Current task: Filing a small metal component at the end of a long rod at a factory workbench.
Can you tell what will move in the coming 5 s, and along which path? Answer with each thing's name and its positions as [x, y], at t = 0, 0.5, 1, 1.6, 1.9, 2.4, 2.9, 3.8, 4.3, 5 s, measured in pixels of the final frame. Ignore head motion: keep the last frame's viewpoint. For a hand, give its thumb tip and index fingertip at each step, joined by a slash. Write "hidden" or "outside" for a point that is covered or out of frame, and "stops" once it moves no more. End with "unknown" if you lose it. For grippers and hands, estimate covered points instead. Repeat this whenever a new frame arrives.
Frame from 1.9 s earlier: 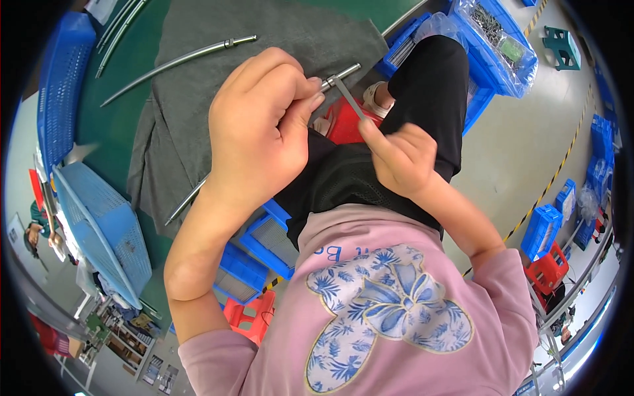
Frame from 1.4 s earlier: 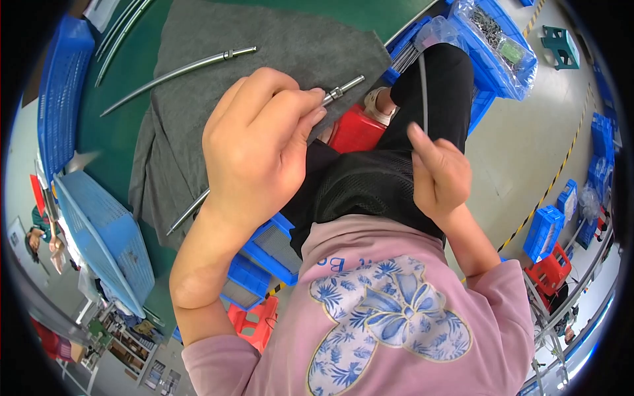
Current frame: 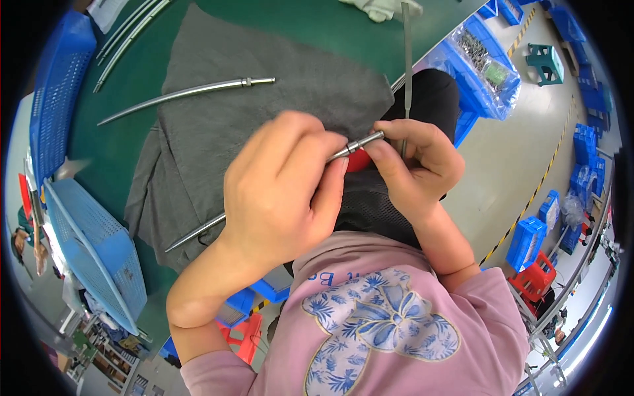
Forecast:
curved steel rod with collar: [347, 149] [367, 167] [401, 237] [396, 237] [400, 203] [391, 162] [374, 204] [369, 216] [357, 178] [326, 123]
thin flat metal file: [408, 79] outside hidden hidden outside outside hidden hidden outside [395, 66]
left hand: [324, 155]/[334, 143] [322, 193]/[316, 194] [325, 248]/[325, 262] [330, 248]/[331, 262] [325, 248]/[325, 252] [311, 233]/[308, 235] [314, 223]/[311, 226] [319, 224]/[317, 228] [296, 198]/[294, 206] [320, 132]/[321, 123]
right hand: [359, 140]/[375, 120] [365, 153]/[362, 113] [423, 210]/[424, 187] [417, 203]/[420, 203] [424, 98]/[423, 79] [435, 54]/[434, 46] [475, 187]/[431, 148] [456, 195]/[445, 170] [415, 128]/[425, 136] [397, 128]/[410, 75]

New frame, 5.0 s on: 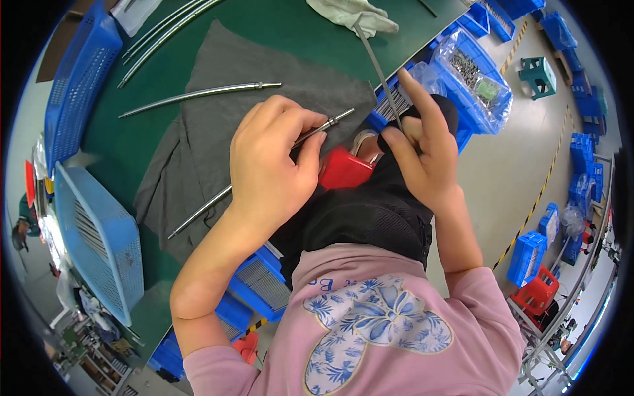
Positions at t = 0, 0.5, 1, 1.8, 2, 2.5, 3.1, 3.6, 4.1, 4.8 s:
curved steel rod with collar: [322, 127] [310, 141] [335, 129] [334, 125] [338, 127] [335, 127] stops
thin flat metal file: [381, 77] [338, 128] [345, 129] [327, 100] [349, 132] [345, 129] [345, 124] [326, 98] [345, 126] [323, 89]
right hand: [385, 132]/[394, 84] [370, 184]/[356, 148] [375, 183]/[357, 153] [357, 161]/[341, 126] [368, 189]/[352, 154] [365, 181]/[353, 155] [379, 184]/[359, 152] [367, 160]/[345, 127] [357, 173]/[344, 145] [343, 149]/[328, 115]

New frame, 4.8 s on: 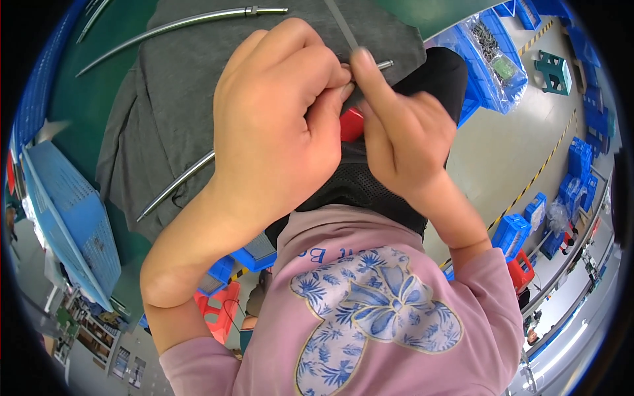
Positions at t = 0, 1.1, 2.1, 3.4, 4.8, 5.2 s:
thin flat metal file: [344, 27] [369, 82] [404, 127] [374, 77] [362, 64] [362, 55]
left hand: [330, 85]/[328, 85] [332, 82]/[330, 82] [319, 81]/[325, 70] [333, 81]/[338, 74] [330, 79]/[333, 76] [336, 84]/[336, 82]
right hand: [357, 103]/[348, 60] [383, 149]/[367, 111] [403, 184]/[407, 158] [409, 153]/[397, 114] [403, 147]/[383, 102] [399, 144]/[378, 95]

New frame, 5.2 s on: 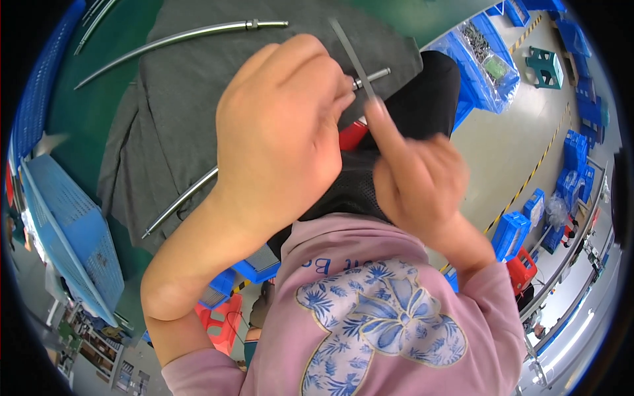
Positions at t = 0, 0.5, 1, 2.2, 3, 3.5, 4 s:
curved steel rod with collar: [358, 83] [357, 80] [357, 77] [378, 76] [374, 80] hidden outside
thin flat metal file: [357, 64] [376, 112] [339, 50] [376, 150] [387, 140] [399, 125] [323, 248]
right hand: [396, 151]/[373, 105] [402, 175]/[381, 138] [395, 148]/[370, 96] [398, 187]/[391, 169] [402, 181]/[398, 159] [408, 167]/[408, 143] [404, 250]/[357, 215]

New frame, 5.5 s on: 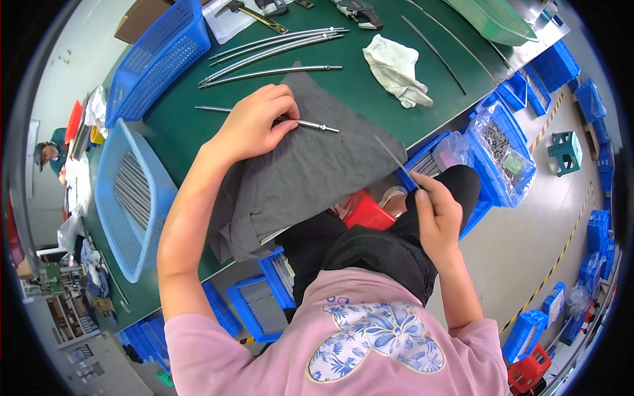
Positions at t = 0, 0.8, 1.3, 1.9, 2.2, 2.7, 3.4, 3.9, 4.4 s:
curved steel rod with collar: [269, 117] [284, 198] [337, 172] [363, 173] [369, 177] [372, 175] [375, 179] [374, 176] [370, 173]
thin flat metal file: [395, 159] [367, 178] [414, 160] [378, 172] [377, 178] [371, 153] [382, 187] [380, 174] [373, 145]
left hand: [287, 125]/[289, 116] [309, 206]/[322, 198] [320, 181]/[327, 177] [353, 177]/[353, 171] [358, 180]/[356, 176] [358, 179]/[356, 179] [359, 178]/[355, 178] stops
right hand: [419, 192]/[413, 174] [399, 207]/[394, 196] [422, 194]/[421, 175] [395, 222]/[388, 188] [395, 232]/[383, 196] [386, 225]/[378, 174] [388, 235]/[381, 193] [377, 219]/[374, 186] [380, 209]/[371, 175]

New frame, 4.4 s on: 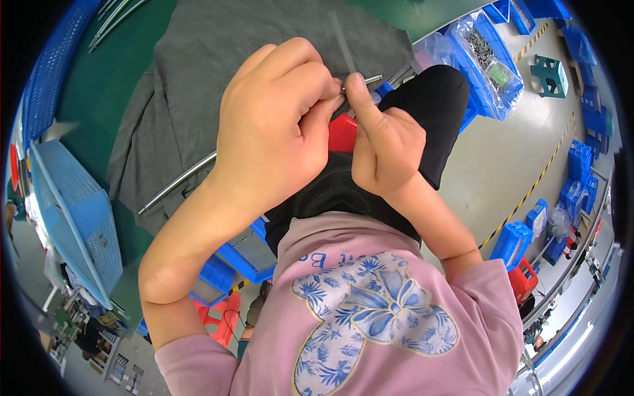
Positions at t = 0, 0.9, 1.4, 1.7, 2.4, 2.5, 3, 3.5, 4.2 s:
thin flat metal file: [345, 49] [348, 48] [353, 77] [343, 59] [336, 60] [353, 111] [372, 138] [365, 133] [370, 128]
left hand: [327, 96]/[321, 98] [327, 105]/[327, 101] [325, 99]/[323, 100] [326, 103]/[326, 101] [320, 102]/[319, 100] [322, 102]/[321, 99] [314, 106]/[325, 92] [313, 107]/[326, 89] [307, 111]/[322, 92]
right hand: [363, 134]/[349, 92] [364, 140]/[353, 97] [366, 143]/[353, 103] [366, 138]/[353, 95] [357, 139]/[343, 98] [366, 166]/[356, 132] [385, 192]/[378, 158] [382, 190]/[377, 155] [386, 182]/[382, 148]

